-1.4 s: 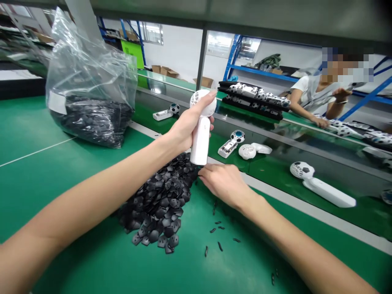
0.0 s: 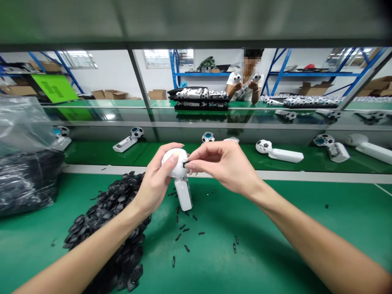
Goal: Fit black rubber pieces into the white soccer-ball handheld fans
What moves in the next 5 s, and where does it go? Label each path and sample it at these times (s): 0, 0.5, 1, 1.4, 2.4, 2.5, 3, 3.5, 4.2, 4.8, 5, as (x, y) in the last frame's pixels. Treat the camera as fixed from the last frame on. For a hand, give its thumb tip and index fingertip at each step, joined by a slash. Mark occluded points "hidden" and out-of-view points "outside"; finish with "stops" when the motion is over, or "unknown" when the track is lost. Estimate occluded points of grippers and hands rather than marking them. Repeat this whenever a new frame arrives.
white soccer-ball handheld fan: (180, 178) (176, 179) (174, 183) (175, 183) (105, 159) (101, 164) (83, 198) (107, 188) (131, 182) (148, 213) (157, 227)
black rubber pentagon piece: hidden hidden hidden hidden (150, 225) (151, 232) (166, 221) (173, 205) (183, 181) (174, 178) (174, 186)
left hand: (182, 153)/(181, 148) (195, 169)/(180, 155) (190, 172)/(183, 159) (196, 175)/(184, 159) (119, 113)/(117, 119) (125, 115)/(123, 121) (173, 150)/(165, 146) (175, 150)/(167, 148) (171, 151)/(167, 155) (175, 155)/(174, 166) (183, 160)/(181, 174)
right hand: (183, 166)/(187, 166) (184, 172)/(179, 168) (193, 163)/(186, 155) (173, 193)/(165, 157) (153, 224)/(153, 227) (158, 226)/(156, 233) (180, 220)/(172, 228) (184, 204)/(169, 214) (193, 179)/(183, 191) (176, 180)/(180, 186) (175, 186)/(179, 192)

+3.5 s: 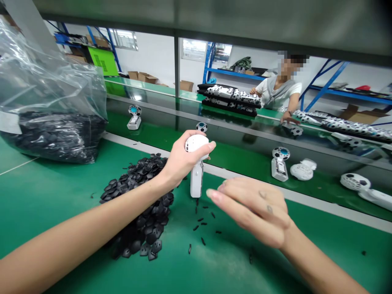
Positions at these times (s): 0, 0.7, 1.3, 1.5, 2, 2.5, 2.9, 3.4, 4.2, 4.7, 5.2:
white soccer-ball handheld fan: (197, 163) (194, 164) (204, 196) (210, 210) (209, 208) (204, 203) (203, 209) (189, 158) (193, 161) (191, 157) (191, 159)
black rubber pentagon piece: (213, 195) (231, 175) (216, 170) (211, 178) (212, 182) hidden hidden hidden hidden hidden hidden
black rubber pentagon piece: hidden hidden hidden hidden hidden hidden hidden hidden (171, 205) (185, 207) (215, 162)
left hand: (218, 143)/(205, 139) (213, 142)/(204, 145) (217, 148)/(211, 159) (223, 155)/(216, 168) (224, 156)/(218, 168) (222, 160)/(217, 171) (223, 165)/(220, 174) (212, 129)/(203, 134) (212, 140)/(204, 143) (202, 130)/(199, 140) (203, 129)/(200, 142)
right hand: (225, 198)/(210, 203) (241, 177)/(233, 186) (216, 173)/(222, 179) (212, 178)/(215, 185) (206, 185)/(215, 189) (202, 187)/(218, 182) (205, 186)/(222, 185) (196, 195)/(198, 197) (175, 204)/(175, 209) (195, 206)/(185, 215) (217, 161)/(215, 160)

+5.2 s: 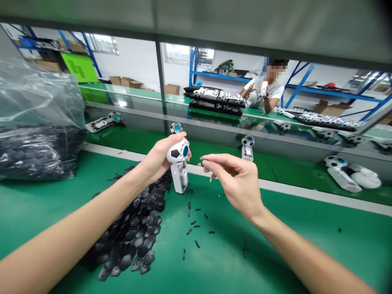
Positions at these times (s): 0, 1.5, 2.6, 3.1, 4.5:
white soccer-ball handheld fan: (179, 163) (185, 180) (174, 159) (177, 159) (174, 161)
black rubber pentagon piece: hidden hidden (162, 206) (179, 219) (206, 164)
left hand: (188, 133)/(186, 146) (198, 169)/(201, 178) (181, 126)/(179, 145) (187, 130)/(184, 146) (188, 141)/(169, 169)
right hand: (203, 163)/(201, 163) (187, 190)/(208, 176) (164, 207)/(166, 208) (195, 224)/(180, 232) (209, 165)/(210, 167)

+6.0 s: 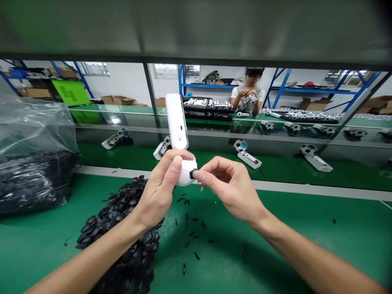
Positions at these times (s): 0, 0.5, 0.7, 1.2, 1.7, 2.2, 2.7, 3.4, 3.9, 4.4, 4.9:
white soccer-ball handheld fan: (180, 144) (172, 148) (181, 155) hidden (77, 153) hidden (185, 147) (201, 161) (195, 157) (109, 149) (117, 149)
black rubber pentagon piece: hidden hidden hidden hidden hidden (176, 198) (179, 176) hidden hidden hidden hidden
left hand: (181, 157)/(191, 161) (194, 163)/(183, 162) (202, 171)/(190, 168) (154, 126)/(150, 123) (144, 123)/(139, 107) (162, 138)/(162, 135) (173, 163)/(173, 149) (191, 175)/(193, 157) (192, 169)/(191, 152) (147, 127)/(149, 135) (160, 134)/(158, 139)
right hand: (188, 177)/(200, 180) (194, 171)/(193, 161) (184, 182)/(183, 154) (166, 219)/(163, 215) (160, 222)/(167, 229) (179, 195)/(175, 200) (173, 177)/(189, 182) (176, 196)/(183, 187) (168, 188)/(182, 180) (167, 226)/(167, 221) (179, 203)/(175, 208)

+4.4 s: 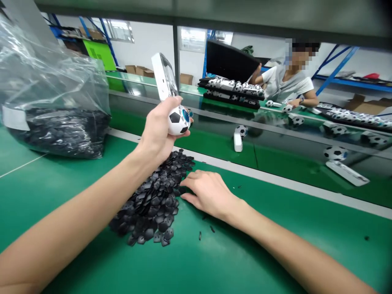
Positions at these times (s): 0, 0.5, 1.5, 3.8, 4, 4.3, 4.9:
white soccer-ball handheld fan: (171, 96) (176, 102) (226, 114) (317, 163) stops
black rubber pentagon piece: hidden (191, 179) (270, 111) hidden hidden hidden hidden
left hand: (182, 94)/(180, 104) (193, 104)/(188, 111) (211, 143)/(202, 136) unknown
right hand: (184, 196)/(184, 191) (198, 179)/(193, 182) (273, 104)/(269, 118) unknown

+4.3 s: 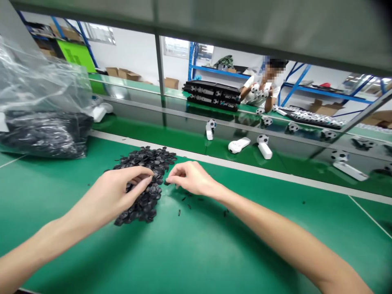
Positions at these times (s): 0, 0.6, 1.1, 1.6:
left hand: (153, 180)/(154, 180) (161, 175)/(166, 167) (174, 186)/(173, 175) (179, 175)/(179, 163)
right hand: (170, 178)/(170, 181) (187, 165)/(180, 168) (190, 165)/(180, 161) (187, 172)/(181, 163)

